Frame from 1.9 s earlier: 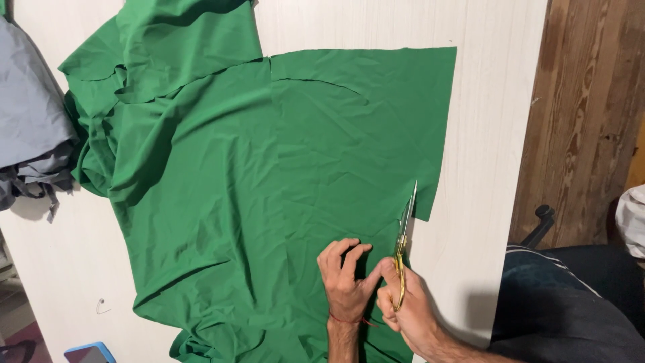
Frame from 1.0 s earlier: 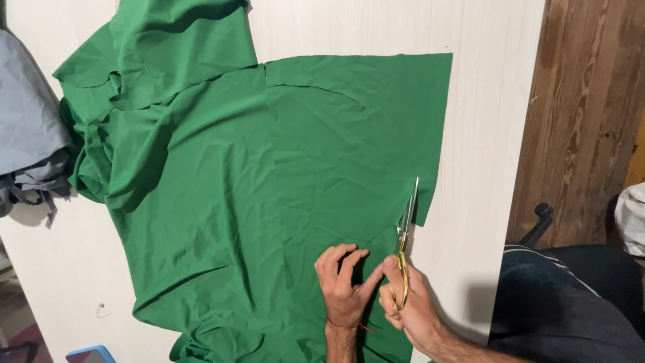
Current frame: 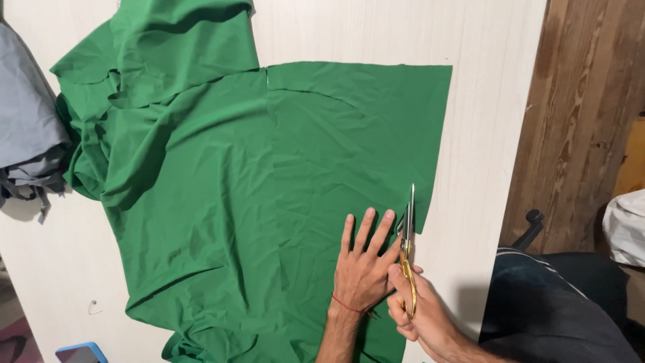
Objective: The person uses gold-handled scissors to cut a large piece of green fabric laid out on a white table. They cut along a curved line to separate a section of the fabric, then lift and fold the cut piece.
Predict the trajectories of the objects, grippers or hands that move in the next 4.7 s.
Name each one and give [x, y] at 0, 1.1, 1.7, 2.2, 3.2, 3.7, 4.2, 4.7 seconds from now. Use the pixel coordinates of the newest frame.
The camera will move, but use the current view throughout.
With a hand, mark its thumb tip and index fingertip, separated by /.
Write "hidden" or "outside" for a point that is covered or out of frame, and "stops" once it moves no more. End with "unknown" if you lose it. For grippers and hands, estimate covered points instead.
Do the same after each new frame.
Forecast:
gold-handled scissors: [407, 249] [404, 250] [404, 248] [407, 243] [419, 233] [427, 228] [434, 220] [442, 218]
left hand: [416, 268]/[408, 231] [416, 264]/[401, 226] [414, 262]/[401, 226] [402, 259]/[401, 226] [410, 255]/[400, 223] [415, 257]/[400, 223] stops
right hand: [390, 269]/[397, 289] [386, 268]/[385, 288] [386, 267]/[382, 286] [392, 260]/[388, 281] [406, 255]/[406, 276] [417, 249]/[423, 271] [428, 243]/[442, 265] [437, 241]/[449, 259]

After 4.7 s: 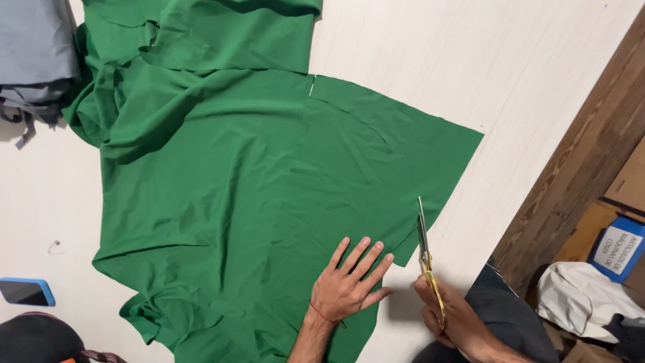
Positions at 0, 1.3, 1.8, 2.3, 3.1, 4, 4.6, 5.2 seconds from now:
gold-handled scissors: [425, 262] [439, 246] [439, 242] [440, 241] [441, 232] [439, 221] [440, 214] [439, 209]
large green fabric: [255, 178] [245, 186] [240, 188] [241, 190] stops
left hand: [395, 291]/[391, 257] [390, 285]/[387, 256] [420, 285]/[408, 245] [415, 279]/[403, 241] [410, 283]/[400, 240] [409, 281]/[398, 240] [413, 278]/[398, 241] [415, 277]/[396, 242]
right hand: [416, 281]/[421, 299] [431, 269]/[447, 289] [432, 264]/[449, 285] [432, 264]/[448, 283] [437, 256]/[452, 273] [434, 251]/[454, 265] [437, 242]/[458, 256] [437, 235]/[462, 248]

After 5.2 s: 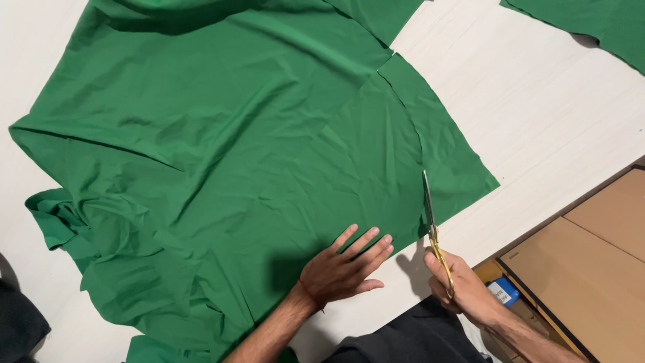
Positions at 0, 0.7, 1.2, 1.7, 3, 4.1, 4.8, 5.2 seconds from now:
gold-handled scissors: [432, 233] [434, 228] [434, 219] [436, 214] [439, 204] [438, 200] [466, 234] [480, 244]
left hand: [387, 284]/[390, 249] [387, 284]/[390, 249] [387, 283]/[391, 248] [387, 284]/[391, 247] [389, 288]/[394, 246] [390, 288]/[394, 245] [393, 289]/[396, 250] [406, 292]/[405, 253]
right hand: [423, 255]/[436, 274] [422, 248]/[437, 267] [424, 243]/[436, 261] [427, 239]/[439, 258] [435, 229]/[449, 247] [428, 225]/[452, 237] [460, 261]/[464, 277] [470, 265]/[477, 283]

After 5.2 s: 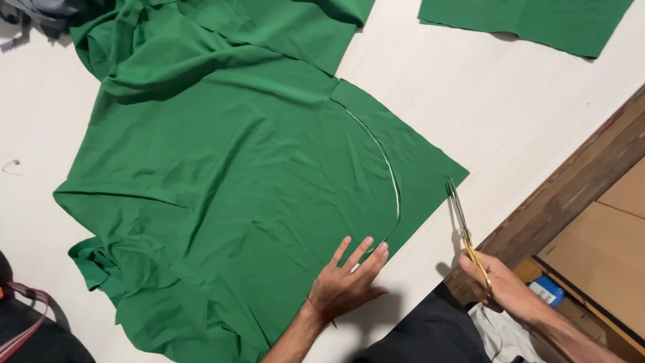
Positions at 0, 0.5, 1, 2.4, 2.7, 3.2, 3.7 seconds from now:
gold-handled scissors: [467, 237] [479, 231] [510, 260] [298, 312] stops
left hand: [393, 292]/[387, 254] [413, 290]/[401, 254] [386, 288]/[376, 261] [275, 316]/[271, 310] [296, 273]/[294, 266] [361, 101]/[348, 92] [372, 103]/[368, 101]
right hand: [459, 259]/[471, 277] [472, 253]/[485, 269] [486, 284]/[499, 295] [323, 338]/[317, 326] [358, 224]/[358, 213] [359, 93]/[353, 80] [374, 105]/[370, 80]

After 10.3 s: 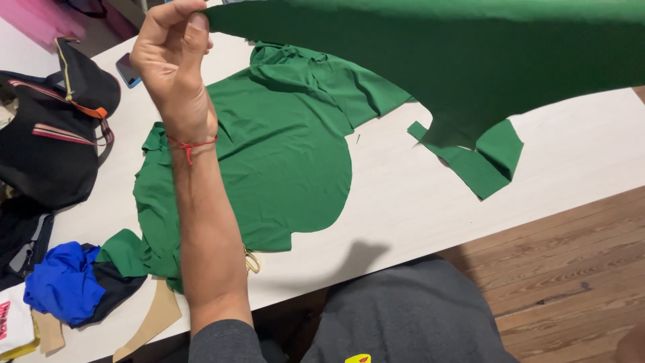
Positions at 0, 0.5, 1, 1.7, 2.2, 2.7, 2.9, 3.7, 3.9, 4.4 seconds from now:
curved green fabric piece: [469, 63] [451, 66] [419, 166] [400, 179] [402, 158] [387, 134] [379, 120] [404, 198] [408, 199] [396, 198]
left hand: [200, 14]/[202, 10] [180, 28]/[172, 15] [352, 73]/[356, 71] [432, 121]/[438, 95] [427, 145]/[437, 122] [392, 79]/[402, 70] [359, 67]/[368, 58] [297, 181]/[300, 178] [304, 193]/[307, 190] [301, 183]/[305, 182]

